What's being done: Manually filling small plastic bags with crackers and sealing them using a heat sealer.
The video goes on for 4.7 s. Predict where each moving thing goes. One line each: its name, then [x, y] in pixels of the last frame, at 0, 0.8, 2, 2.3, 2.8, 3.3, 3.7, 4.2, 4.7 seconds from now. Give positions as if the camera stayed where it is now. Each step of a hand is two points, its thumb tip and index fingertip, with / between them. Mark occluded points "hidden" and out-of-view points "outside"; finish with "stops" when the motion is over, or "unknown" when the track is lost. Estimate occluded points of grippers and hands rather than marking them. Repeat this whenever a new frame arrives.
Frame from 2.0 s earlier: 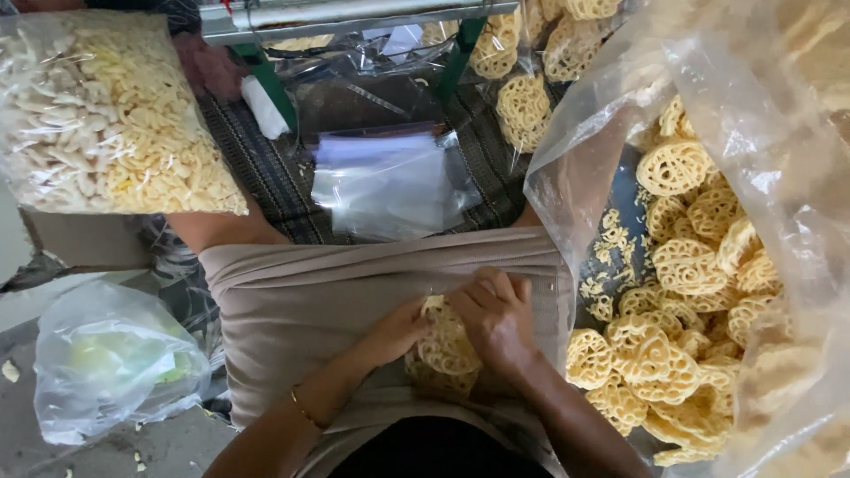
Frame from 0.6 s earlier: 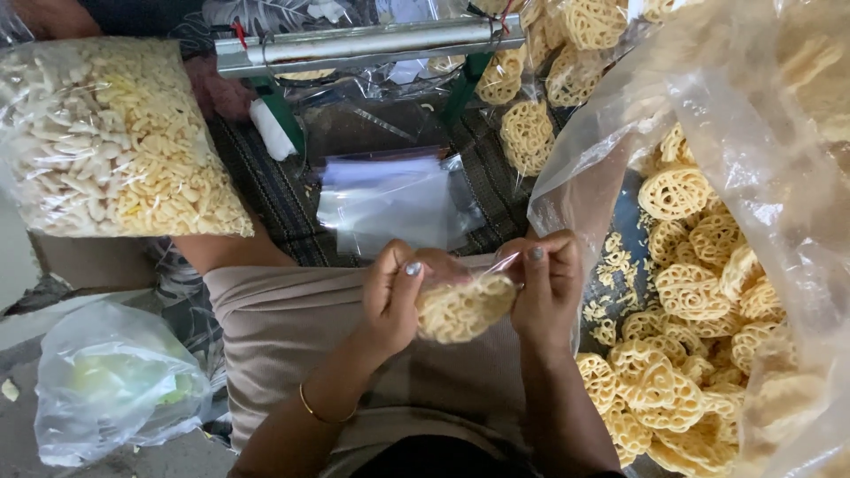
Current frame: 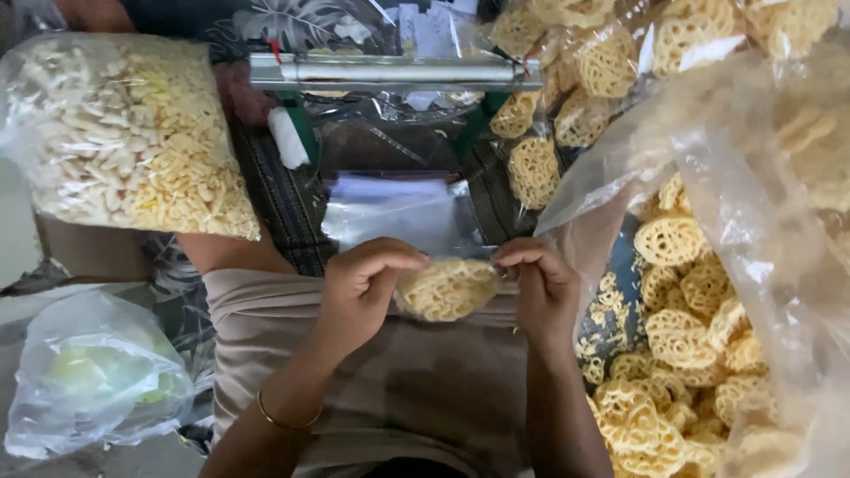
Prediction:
clear bag filled with round crackers: [448, 287] [384, 213] [361, 149] [360, 147] [363, 149] [344, 140] [361, 220] [424, 239] [437, 264]
left hand: [405, 253]/[421, 247] [335, 183]/[333, 178] [290, 89]/[290, 99] [289, 87]/[290, 97] [291, 96]/[292, 105] [292, 119]/[287, 118] [303, 179]/[301, 171] [347, 257]/[337, 176] [400, 291]/[377, 191]
right hand: [524, 248]/[504, 260] [456, 170]/[457, 182] [426, 84]/[421, 87] [421, 76]/[419, 80] [420, 76]/[419, 80] [410, 116]/[430, 90] [432, 197]/[423, 195] [420, 300]/[474, 226] [451, 322]/[470, 250]

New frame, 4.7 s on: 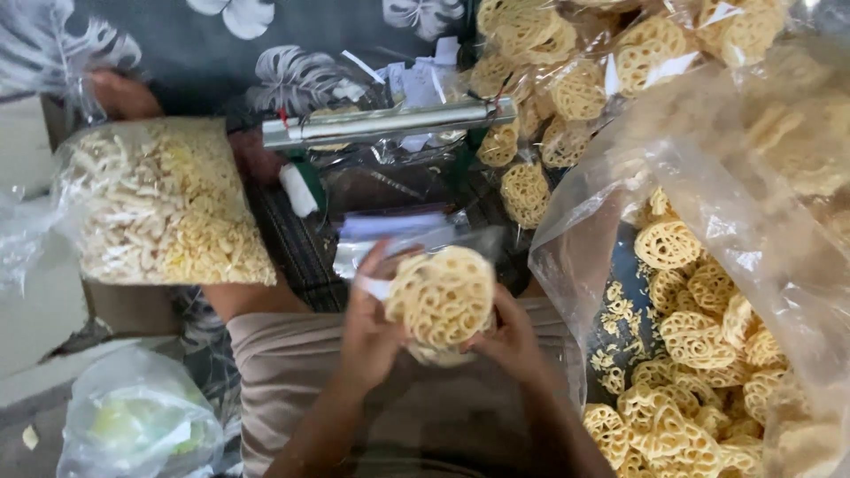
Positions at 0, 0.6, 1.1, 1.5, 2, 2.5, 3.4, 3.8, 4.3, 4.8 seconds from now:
small clear plastic bag: hidden [416, 258] [457, 250] [503, 335] [477, 370] [536, 393] [552, 402] [589, 390] [579, 291] [579, 332]
round lattice cracker: hidden hidden hidden hidden hidden [711, 429] [664, 337] [605, 372] [609, 280] [596, 338]
round lattice cracker: hidden hidden hidden hidden hidden hidden hidden [698, 426] [698, 426] [615, 310]
left hand: [410, 325]/[386, 239] [423, 290]/[421, 281] [432, 277]/[445, 282] [414, 292]/[455, 314] [497, 313]/[499, 312] [506, 393]/[539, 352] [548, 371]/[557, 369] [577, 376]/[592, 376] [566, 330]/[581, 327] [562, 343]/[574, 340]
right hand: [458, 353]/[472, 286] [484, 326]/[480, 277] [531, 336]/[543, 301] [551, 331]/[568, 345] [520, 416]/[508, 373] [545, 408]/[543, 404] [680, 353]/[717, 337] [613, 396]/[600, 363] [621, 414]/[629, 390] [650, 327]/[658, 290]

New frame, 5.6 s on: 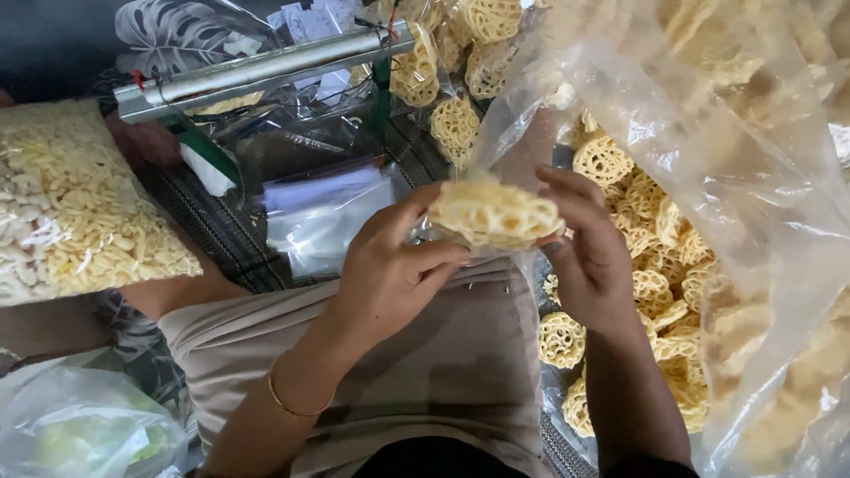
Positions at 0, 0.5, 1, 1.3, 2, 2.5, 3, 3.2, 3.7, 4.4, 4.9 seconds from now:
small clear plastic bag: [485, 232] [444, 306] [472, 266] [445, 261] [409, 315] [401, 274] [348, 249] [332, 241] [301, 203] [253, 167] [254, 163]
round lattice cracker: [443, 294] [415, 314] [436, 270] [413, 272] hidden hidden hidden hidden hidden [225, 185] [228, 182]
round lattice cracker: [494, 214] [477, 311] [532, 258] [482, 248] [412, 318] [402, 274] [343, 249] [330, 243] [297, 201] [235, 147] [237, 143]
left hand: [462, 258]/[467, 256] [423, 290]/[409, 230] [418, 281]/[406, 227] [403, 271]/[389, 241] [389, 361]/[398, 295] [382, 310]/[376, 232] [296, 238]/[292, 249] [275, 225]/[281, 221] [236, 210]/[233, 207] [161, 125]/[167, 131] [159, 121]/[170, 127]
right hand: [542, 229]/[538, 191] [527, 308]/[491, 307] [567, 236]/[564, 221] [527, 226]/[514, 226] [419, 276]/[424, 282] [441, 243]/[436, 242] [410, 201]/[405, 214] [405, 197]/[395, 208] [349, 168]/[354, 175] [295, 88]/[302, 99] [294, 83]/[300, 93]

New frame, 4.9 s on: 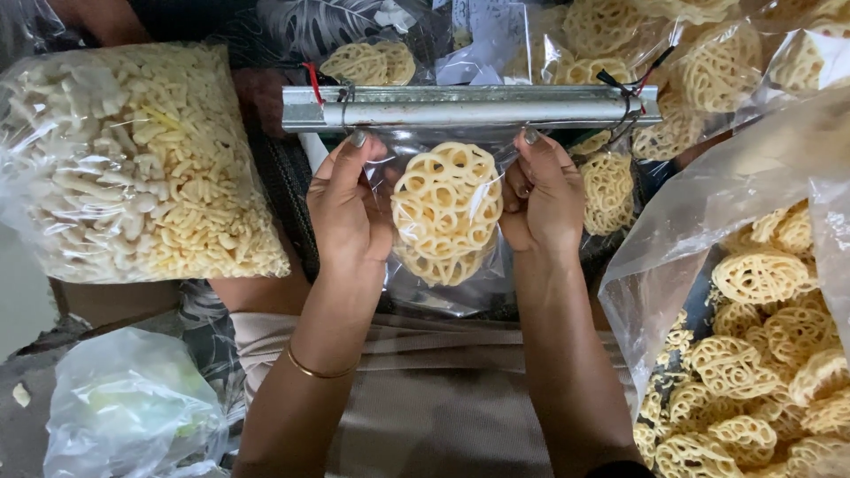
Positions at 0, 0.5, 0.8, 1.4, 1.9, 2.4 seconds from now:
small clear plastic bag: [446, 215] [448, 228] [466, 332] [599, 305] hidden hidden
round lattice cracker: [448, 198] [449, 217] [466, 321] [606, 282] hidden hidden
small clear plastic bag: hidden hidden hidden hidden [445, 244] [543, 360]
left hand: [359, 137]/[364, 142] [361, 172]/[357, 170] [431, 367]/[431, 390] [479, 366]/[469, 260] [449, 249]/[450, 249] [575, 431]/[576, 425]
right hand: [528, 136]/[527, 149] [530, 154]/[533, 154] [514, 337]/[491, 322] [654, 330]/[652, 253] [681, 332]/[659, 300] [639, 378]/[595, 291]

